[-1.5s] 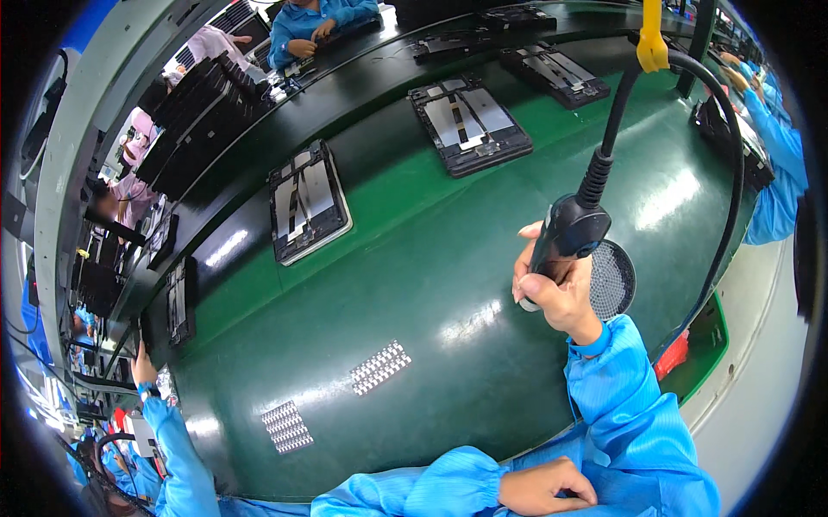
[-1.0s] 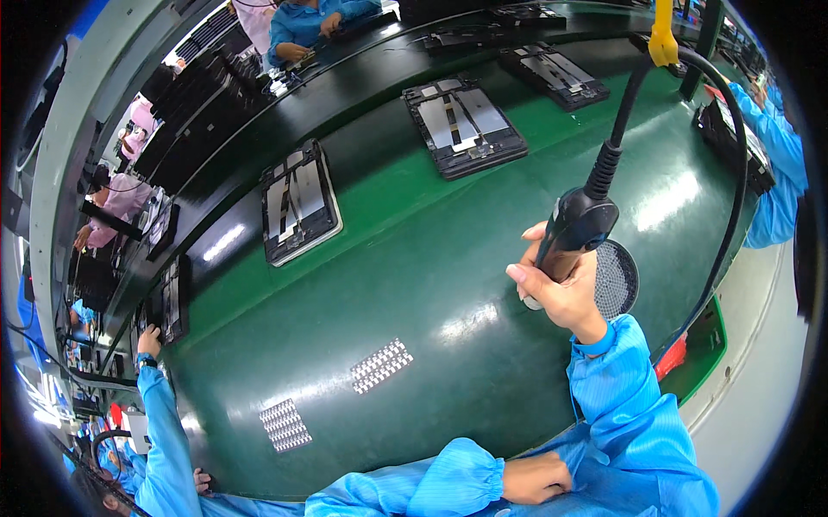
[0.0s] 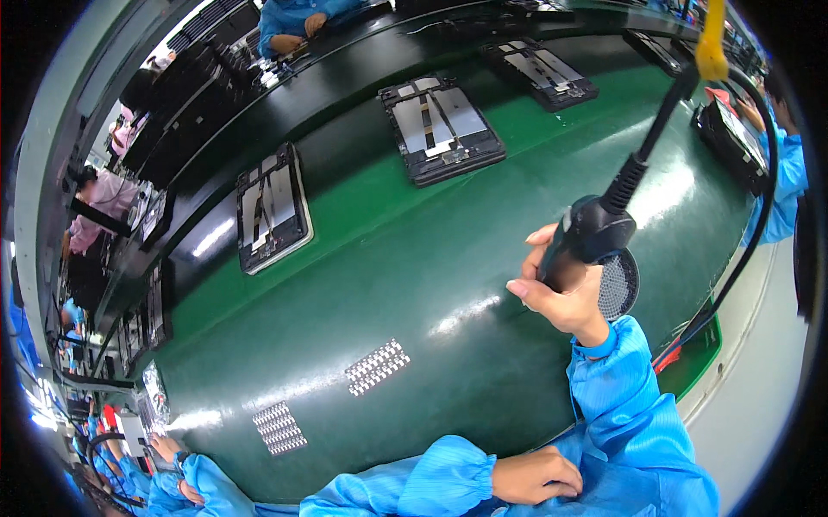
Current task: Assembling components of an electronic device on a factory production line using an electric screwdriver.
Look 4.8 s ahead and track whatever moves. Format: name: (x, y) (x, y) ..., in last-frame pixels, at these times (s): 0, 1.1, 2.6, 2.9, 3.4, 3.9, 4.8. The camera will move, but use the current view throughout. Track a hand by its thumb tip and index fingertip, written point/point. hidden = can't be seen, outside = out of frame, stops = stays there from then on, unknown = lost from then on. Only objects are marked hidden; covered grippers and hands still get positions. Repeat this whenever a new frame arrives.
black electric screwdriver: (586, 242) (623, 243) (609, 226) (597, 222) (597, 218) (665, 207) (714, 178)
open black tablet chassis: (440, 129) (440, 129) (440, 121) (421, 123) (425, 117) (502, 252) (549, 300)
left hand: (572, 496)/(576, 492) (574, 476)/(574, 467) (397, 214)/(414, 179) (387, 188)/(399, 149) (393, 178)/(392, 142) (499, 349)/(505, 311) (497, 298)/(470, 252)
right hand: (510, 287)/(528, 241) (550, 276)/(570, 229) (584, 249)/(593, 216) (591, 247)/(601, 208) (592, 244)/(604, 208) (617, 237)/(633, 181) (668, 185)/(677, 168)

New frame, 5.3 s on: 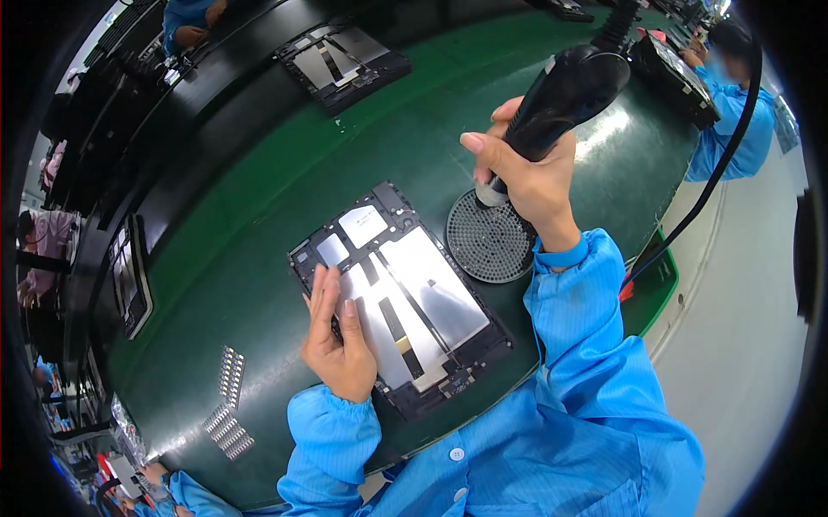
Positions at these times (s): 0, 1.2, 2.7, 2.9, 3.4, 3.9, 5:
black electric screwdriver: (554, 110) (445, 164) (293, 240) (290, 243) (303, 262) outside (568, 126)
narrow strip of metal clips: (232, 376) (232, 376) (232, 376) (232, 376) (232, 376) (229, 346) (282, 354)
left hand: (346, 307)/(331, 275) (291, 314)/(285, 308) (339, 300)/(336, 306) (341, 300)/(338, 306) (340, 298)/(338, 303) (244, 342)/(223, 333) (260, 373)/(248, 363)
right hand: (469, 140)/(493, 120) (333, 218)/(351, 139) (260, 302)/(250, 257) (261, 305)/(251, 257) (270, 324)/(261, 296) outside (476, 166)/(502, 144)

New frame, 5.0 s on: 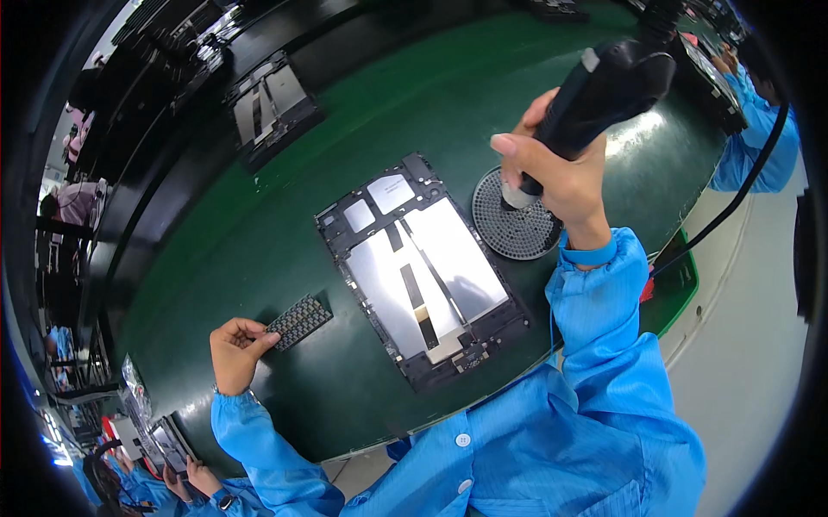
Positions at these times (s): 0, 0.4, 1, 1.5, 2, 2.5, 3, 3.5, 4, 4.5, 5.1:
black electric screwdriver: (585, 110) (565, 104) (541, 117) (450, 127) (383, 143) (343, 157) (353, 192) (484, 153) (494, 177) (459, 190) (434, 169)
open black tablet chassis: (418, 271) (418, 271) (418, 271) (418, 271) (418, 271) (418, 271) (418, 271) (443, 255) (310, 115) (243, 155) (243, 155)
open black tablet chassis: (272, 110) (272, 110) (272, 110) (272, 110) (272, 110) (272, 110) (272, 110) (272, 110) (272, 110) (202, 170) (184, 155)
left hand: (275, 340)/(264, 328) (272, 335)/(265, 335) (330, 330)/(328, 324) (387, 327)/(385, 314) (357, 318)/(356, 307) (357, 321)/(364, 308) (365, 326)/(367, 309) (487, 387)/(480, 358) (322, 178)/(307, 152) (201, 252)/(194, 210) (158, 199)/(151, 185)
right hand: (499, 142)/(524, 124) (478, 146)/(503, 127) (457, 169)/(477, 146) (355, 209)/(373, 155) (318, 219)/(326, 178) (292, 232)/(298, 194) (301, 267)/(303, 233) (385, 201)/(404, 128) (427, 229)/(437, 179) (411, 235)/(430, 197) (413, 207)/(427, 178)

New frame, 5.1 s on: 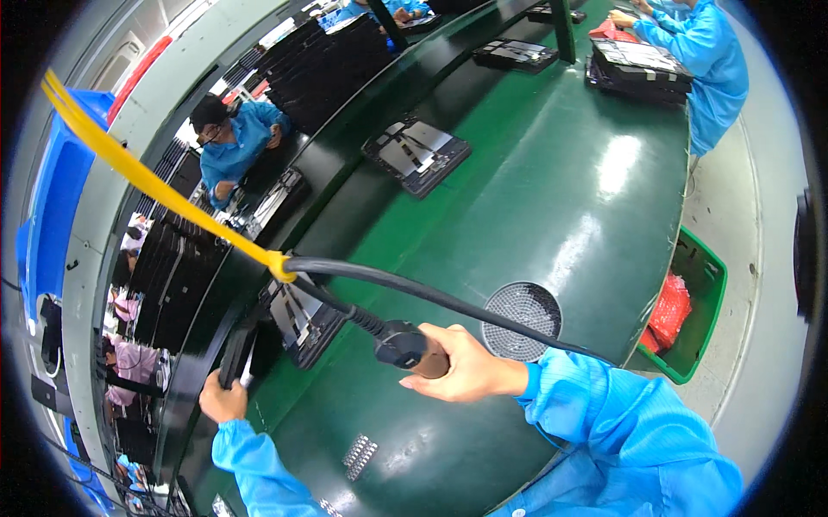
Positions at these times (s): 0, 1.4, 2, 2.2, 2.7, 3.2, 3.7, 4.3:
black electric screwdriver: (410, 349) (495, 235) (495, 230) (499, 226) (501, 248) (406, 301) (388, 308) (381, 315)
open black tablet chassis: (239, 352) (444, 389) (460, 372) stops
left hand: (228, 382)/(218, 371) (394, 401)/(380, 381) (389, 410)/(383, 406) (391, 411)/(385, 408) (411, 404)/(411, 400) (417, 376)/(417, 376) (423, 373)/(422, 375) (424, 373)/(425, 376)
right hand: (403, 380)/(407, 357) (447, 290)/(460, 267) (450, 286)/(462, 264) (455, 282)/(467, 260) (460, 284)/(465, 250) (381, 365)/(378, 337) (369, 372)/(359, 343) (366, 378)/(358, 351)

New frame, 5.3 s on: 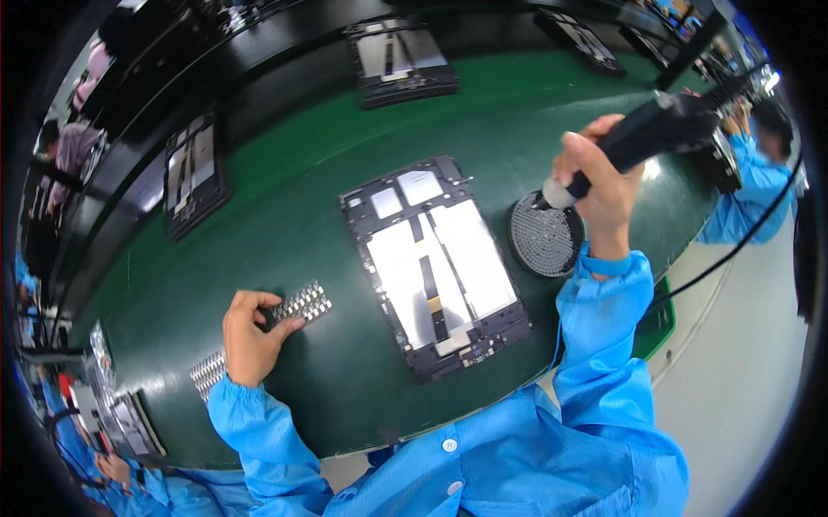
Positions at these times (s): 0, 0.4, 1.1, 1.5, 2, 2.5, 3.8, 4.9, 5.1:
black electric screwdriver: (634, 142) (608, 130) (599, 131) (632, 138) (475, 149) (418, 135) (390, 120) (557, 231) (543, 225)
open black tablet chassis: (433, 268) (433, 268) (433, 268) (433, 268) (433, 268) (433, 268) (433, 268) (416, 109) (391, 72)
narrow strip of metal clips: (299, 305) (323, 306) (329, 312) (325, 311) (334, 296) (298, 291) stops
left hand: (297, 324)/(275, 304) (295, 320)/(285, 296) (305, 327)/(288, 311) (301, 322)/(287, 316) (338, 314)/(331, 314) (333, 312)/(325, 307) (283, 305)/(289, 291) (420, 182)/(427, 158) (390, 122)/(386, 101)
right hand: (570, 140)/(592, 126) (541, 140)/(559, 133) (531, 142)/(553, 137) (550, 142)/(572, 129) (371, 221)/(390, 185) (329, 208)/(347, 161) (314, 196)/(329, 164) (494, 295)/(507, 253) (495, 286)/(502, 253)

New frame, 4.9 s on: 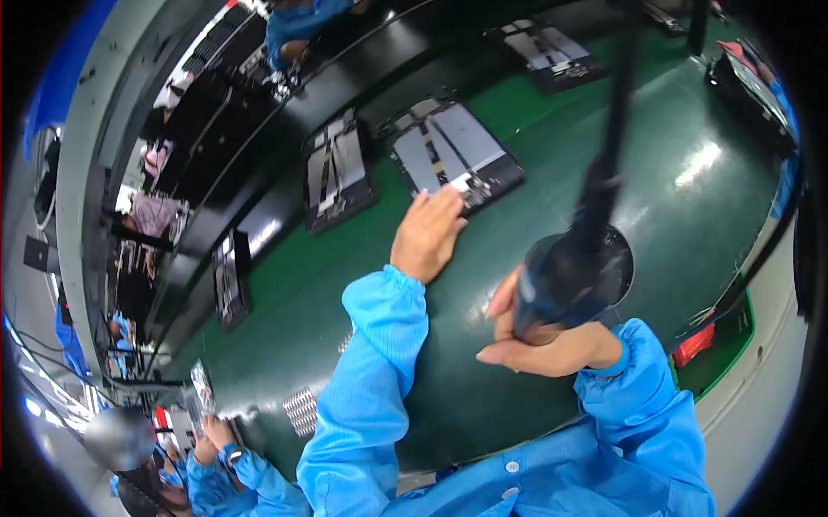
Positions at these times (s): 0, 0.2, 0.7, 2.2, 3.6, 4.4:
black electric screwdriver: (563, 284) (553, 276) (524, 286) (688, 144) (696, 159) (642, 154)
open black tablet chassis: (450, 155) (424, 118) (404, 131) stops
open black tablet chassis: (336, 172) (336, 172) (345, 157) (540, 305) (584, 270) (584, 270)
left hand: (465, 227)/(465, 205) (432, 169)/(425, 149) (329, 216)/(326, 196) (458, 296)/(426, 252) (504, 289)/(500, 280) (541, 261)/(536, 263)
right hand: (498, 350)/(510, 312) (500, 342)/(510, 310) (523, 321)/(527, 285) (623, 167)/(640, 152) (646, 178)/(658, 141) (567, 219)/(582, 178)

